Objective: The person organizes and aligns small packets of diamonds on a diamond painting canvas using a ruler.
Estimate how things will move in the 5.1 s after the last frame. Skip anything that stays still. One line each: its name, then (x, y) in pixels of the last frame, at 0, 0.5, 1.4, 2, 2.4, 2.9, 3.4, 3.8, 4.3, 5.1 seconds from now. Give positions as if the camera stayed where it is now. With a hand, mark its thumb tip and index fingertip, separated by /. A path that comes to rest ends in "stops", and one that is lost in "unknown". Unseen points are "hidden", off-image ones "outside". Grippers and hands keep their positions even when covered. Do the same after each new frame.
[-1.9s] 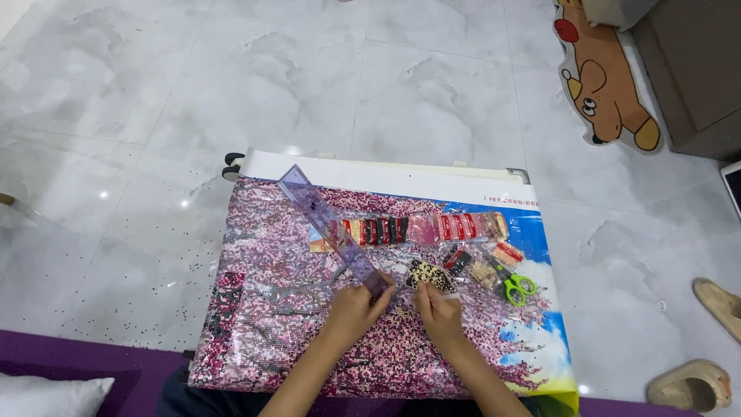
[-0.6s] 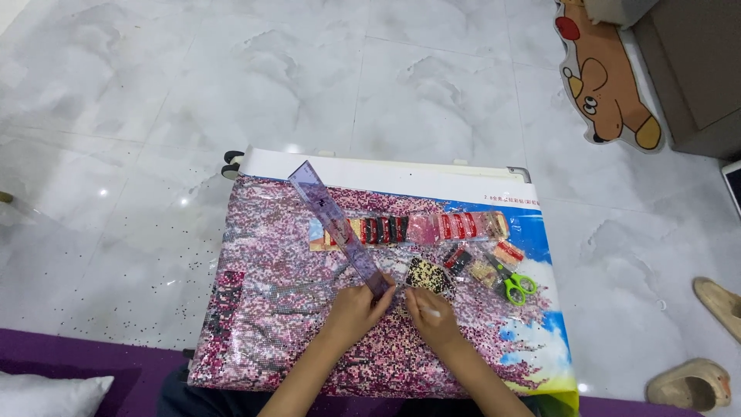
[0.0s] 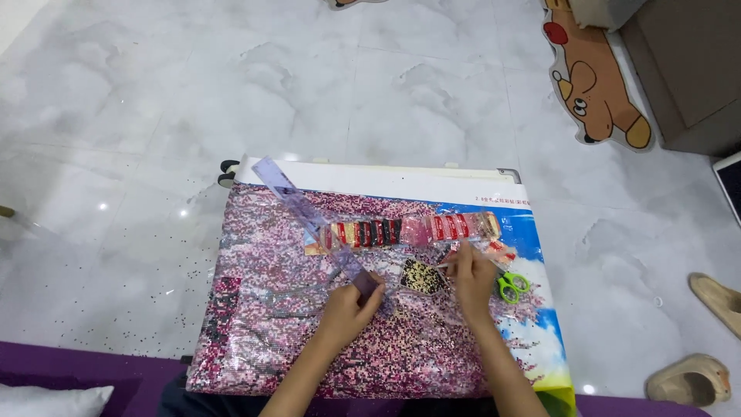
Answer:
translucent purple ruler: (317, 231) (313, 232) (310, 230) (310, 231) (309, 231) (309, 231) (310, 232) (310, 232) (317, 235) (341, 234)
clear diamond painting pen: (454, 263) (454, 259) (451, 261) (452, 261) (452, 260) (457, 262) (456, 263) (458, 266) (450, 287) (427, 299)
right hand: (463, 244)/(443, 264) (435, 251)/(430, 267) (432, 252)/(429, 270) (433, 252)/(429, 267) (435, 254)/(431, 263) (443, 253)/(434, 267) (440, 253)/(432, 269) (451, 249)/(440, 275) (442, 275)/(428, 292) (405, 290)/(402, 295)

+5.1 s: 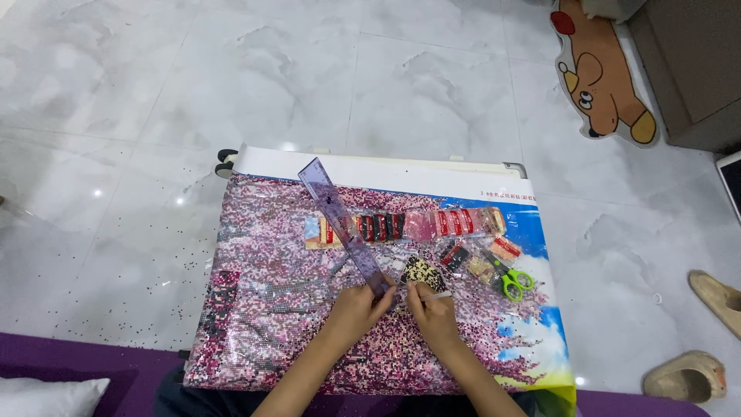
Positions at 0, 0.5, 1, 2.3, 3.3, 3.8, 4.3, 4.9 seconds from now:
translucent purple ruler: (345, 228) (349, 227) (350, 224) (372, 217) (380, 223) (382, 224) (361, 219) (333, 216)
clear diamond painting pen: (431, 297) (416, 294) (414, 295) (410, 302) (486, 271) (472, 261) (465, 266) (435, 289)
left hand: (391, 293)/(390, 287) (390, 294)/(388, 287) (388, 290)/(388, 289) (385, 293)/(384, 298) (389, 297)/(391, 303) (391, 298)/(395, 304) (386, 292)/(392, 297) (382, 286)/(383, 279)
right hand: (409, 287)/(405, 292) (402, 291)/(402, 284) (400, 291)/(398, 286) (401, 292)/(401, 288) (470, 244)/(450, 234) (453, 247)/(446, 263) (446, 252)/(439, 272) (420, 277)/(415, 304)

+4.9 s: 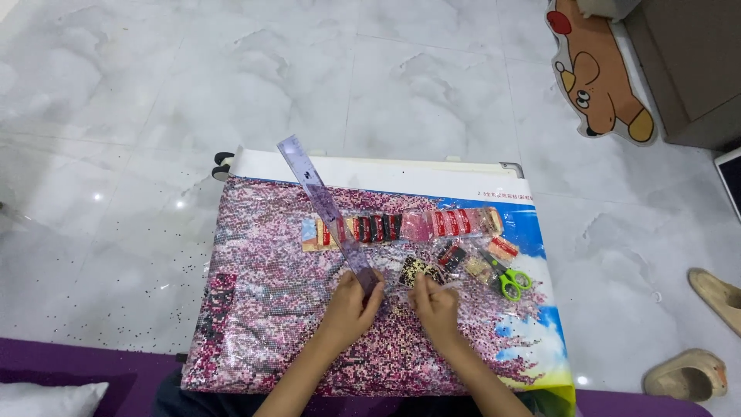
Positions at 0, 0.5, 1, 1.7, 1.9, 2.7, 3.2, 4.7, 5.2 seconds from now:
translucent purple ruler: (330, 217) (338, 217) (339, 218) (362, 215) (380, 221) (391, 231) (373, 228) (350, 216) (352, 215)
clear diamond painting pen: (432, 288) (429, 292) (426, 291) (449, 290) (456, 267) (456, 265) (458, 267) (423, 290) (413, 296)
left hand: (379, 286)/(381, 279) (383, 289)/(384, 281) (383, 288)/(384, 282) (382, 291)/(388, 299) (383, 295)/(387, 303) (385, 306)/(385, 304) (382, 304)/(392, 307) (381, 289)/(384, 284) (380, 290)/(384, 282)
right hand: (417, 277)/(412, 304) (406, 284)/(402, 294) (405, 283)/(399, 288) (439, 273)/(424, 292) (460, 250)/(441, 275) (442, 253)/(431, 271) (438, 254)/(429, 274) (401, 283)/(393, 287) (394, 289)/(394, 298)

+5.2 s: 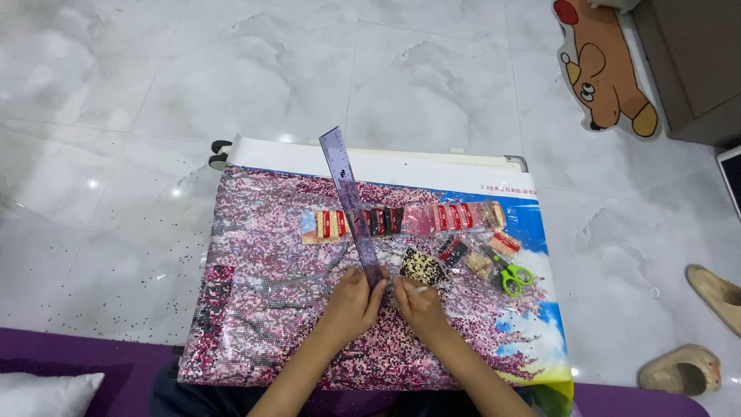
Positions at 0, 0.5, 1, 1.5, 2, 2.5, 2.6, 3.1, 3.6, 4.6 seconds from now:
translucent purple ruler: (353, 208) (377, 205) (388, 213) (371, 205) (374, 203) (374, 204) (374, 203) (375, 204) (373, 204) (405, 220)
clear diamond painting pen: (413, 291) (416, 291) (456, 264) (448, 271) (418, 281) (419, 282) (419, 282) (422, 284) (409, 300) (457, 258)
left hand: (381, 284)/(385, 277) (379, 279)/(380, 293) (383, 288)/(387, 302) (377, 283)/(384, 297) (378, 281)/(379, 296) (378, 282)/(380, 296) (379, 282)/(380, 296) (379, 282)/(380, 295) stops
right hand: (395, 284)/(394, 292) (396, 283)/(391, 284) (468, 244)/(447, 261) (440, 258)/(427, 281) (398, 277)/(392, 276) (397, 281)/(391, 286) (398, 281)/(392, 281) (401, 278)/(393, 282) (392, 288)/(393, 292) (444, 241)/(435, 269)

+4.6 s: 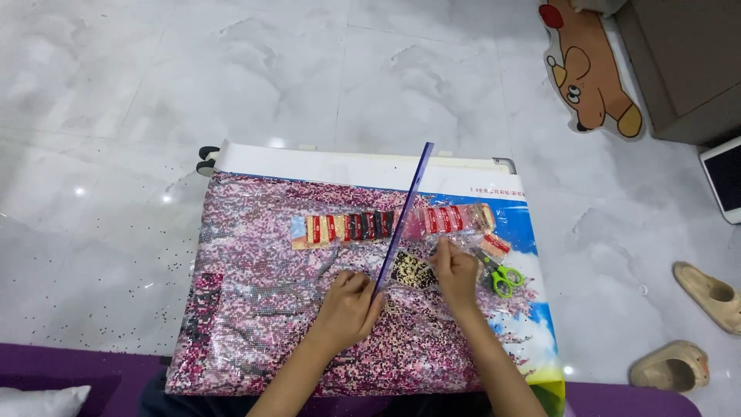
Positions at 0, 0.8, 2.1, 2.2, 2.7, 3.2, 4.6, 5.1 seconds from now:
translucent purple ruler: (401, 222) (394, 220) (360, 210) (343, 209) (335, 217) (341, 217) (363, 210) (400, 228)
clear diamond painting pen: (453, 259) (451, 260) (443, 265) (439, 270) (421, 288) (410, 296) hidden (456, 251)
right hand: (439, 243)/(431, 270) (435, 245)/(427, 261) (454, 243)/(436, 266) (453, 245)/(435, 271) (399, 278)/(391, 289) (392, 287)/(389, 287) (412, 282)/(405, 305) (462, 232)/(444, 250)

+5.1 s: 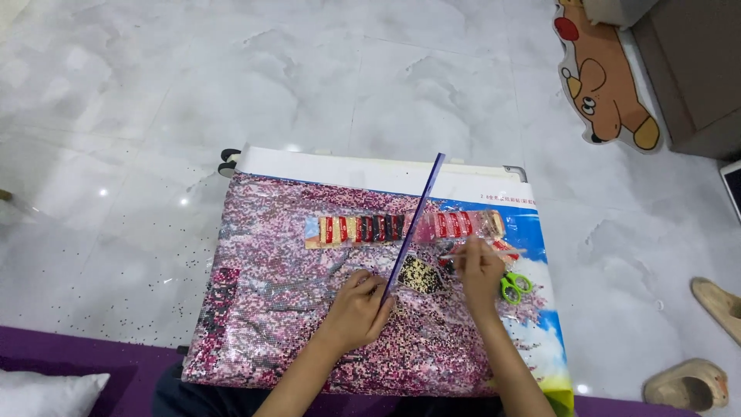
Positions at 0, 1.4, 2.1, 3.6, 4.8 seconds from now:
translucent purple ruler: (410, 231) (385, 227) (403, 230) (356, 220) (408, 228)
clear diamond painting pen: (464, 255) (455, 259) (455, 259) (426, 299) (461, 265)
left hand: (392, 298)/(387, 296) (389, 300)/(388, 298) (393, 300)/(406, 286) (396, 294)/(392, 282) (398, 301)/(390, 309)
right hand: (470, 236)/(452, 254) (440, 247)/(432, 261) (442, 246)/(433, 267) (411, 287)/(408, 295) (452, 248)/(439, 272)

